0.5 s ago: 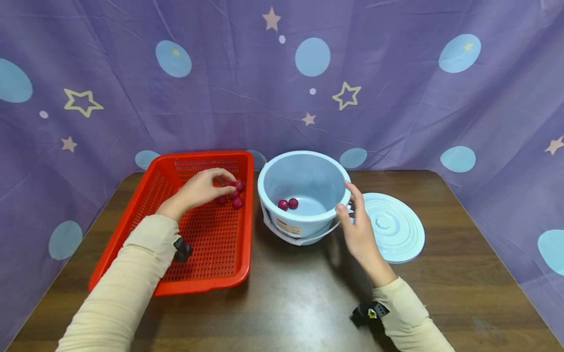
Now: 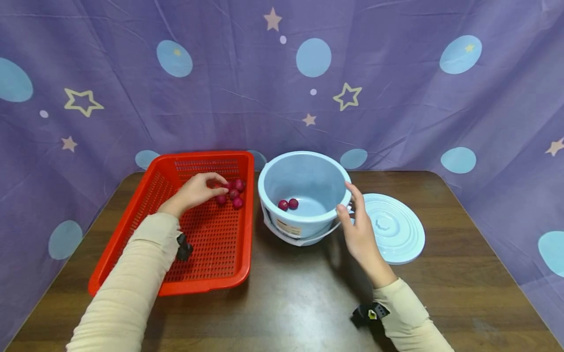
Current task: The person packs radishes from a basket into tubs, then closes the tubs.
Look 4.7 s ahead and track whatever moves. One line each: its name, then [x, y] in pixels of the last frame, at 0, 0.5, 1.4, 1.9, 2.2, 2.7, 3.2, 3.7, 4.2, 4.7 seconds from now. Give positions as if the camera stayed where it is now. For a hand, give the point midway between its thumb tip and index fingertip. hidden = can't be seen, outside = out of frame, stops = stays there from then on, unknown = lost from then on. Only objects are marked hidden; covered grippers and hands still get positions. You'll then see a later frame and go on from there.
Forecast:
small red radish: [221, 199] [221, 199] [220, 197] [220, 185] [216, 178] [225, 174] [242, 173] [263, 182] [279, 195] [287, 201]
left hand: [221, 188] [219, 196] [219, 199] [218, 188] [215, 181] [223, 177] [240, 177] [260, 186] [278, 199] [285, 207]

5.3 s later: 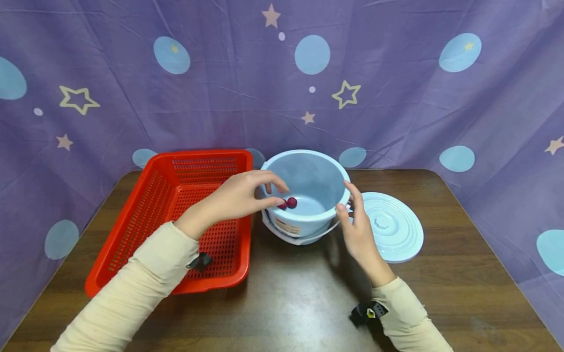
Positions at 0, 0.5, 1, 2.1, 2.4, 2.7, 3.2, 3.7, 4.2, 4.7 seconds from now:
small red radish: [236, 201] [236, 201] [236, 201] [236, 201] [237, 200] [237, 193] [237, 181] [248, 175] [270, 180] [275, 186]
left hand: [278, 199] [246, 180] [234, 187] [231, 200] [231, 199] [231, 193] [232, 183] [242, 177] [263, 181] [270, 188]

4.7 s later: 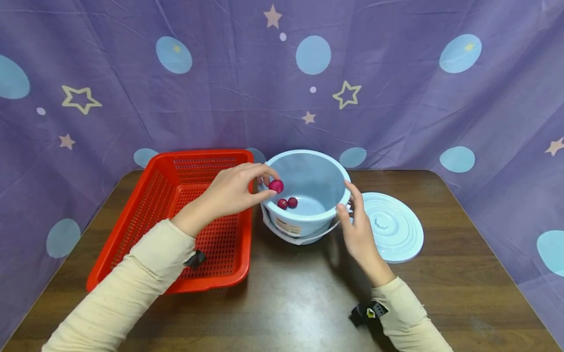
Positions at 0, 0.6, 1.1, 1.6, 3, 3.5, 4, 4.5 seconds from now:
small red radish: [276, 186] [285, 196] [285, 196] hidden hidden hidden hidden hidden
small red radish: hidden hidden [233, 193] hidden [234, 190] [234, 187] [238, 180] [247, 168]
left hand: [271, 188] [257, 179] [237, 180] [231, 187] [230, 193] [230, 191] [234, 182] [241, 170]

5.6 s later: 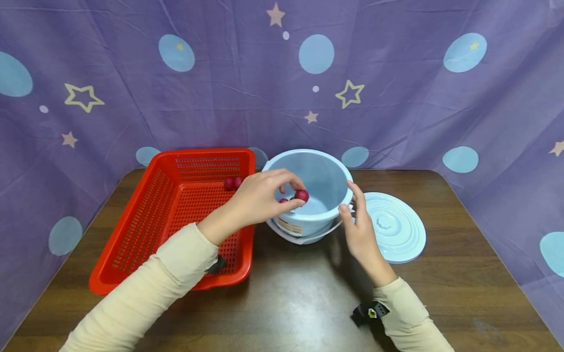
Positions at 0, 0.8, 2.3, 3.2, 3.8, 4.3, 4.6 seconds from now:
small red radish: [301, 196] [296, 211] stops
small red radish: [229, 184] [229, 184] [229, 184] [230, 181] [224, 162] [230, 155] [242, 158]
left hand: [297, 199] [296, 200] [224, 178] [224, 179] [218, 163] [225, 156] [236, 159]

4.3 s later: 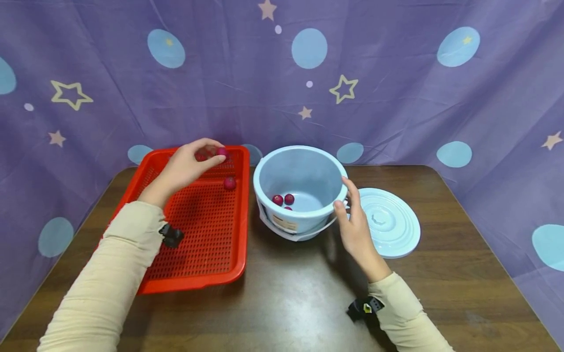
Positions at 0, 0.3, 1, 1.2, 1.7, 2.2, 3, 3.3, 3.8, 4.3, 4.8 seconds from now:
small red radish: [221, 153] [233, 156] [265, 166] [272, 170] [283, 181] [298, 195] stops
left hand: [218, 154] [229, 157] [260, 166] [267, 171] [279, 184] [278, 190] [252, 165] [240, 162] [227, 163] [226, 173] [228, 181]

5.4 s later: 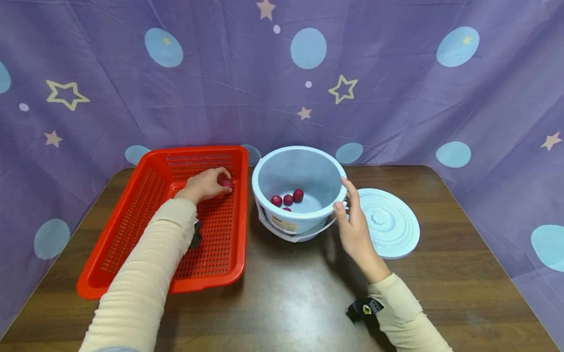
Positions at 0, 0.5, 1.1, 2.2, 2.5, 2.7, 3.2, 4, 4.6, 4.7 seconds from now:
larger red radish: [227, 184] [226, 184] [230, 174] [268, 185] [276, 190] [279, 192] hidden hidden [310, 201] [310, 201]
left hand: [225, 184] [224, 186] [228, 176] [265, 189] [273, 194] [276, 197] [278, 194] [315, 218] [355, 246] [356, 246]
right hand: [332, 190] [332, 190] [331, 191] [332, 190] [332, 190] [332, 191] [332, 189] [350, 188] [398, 215] [404, 221]

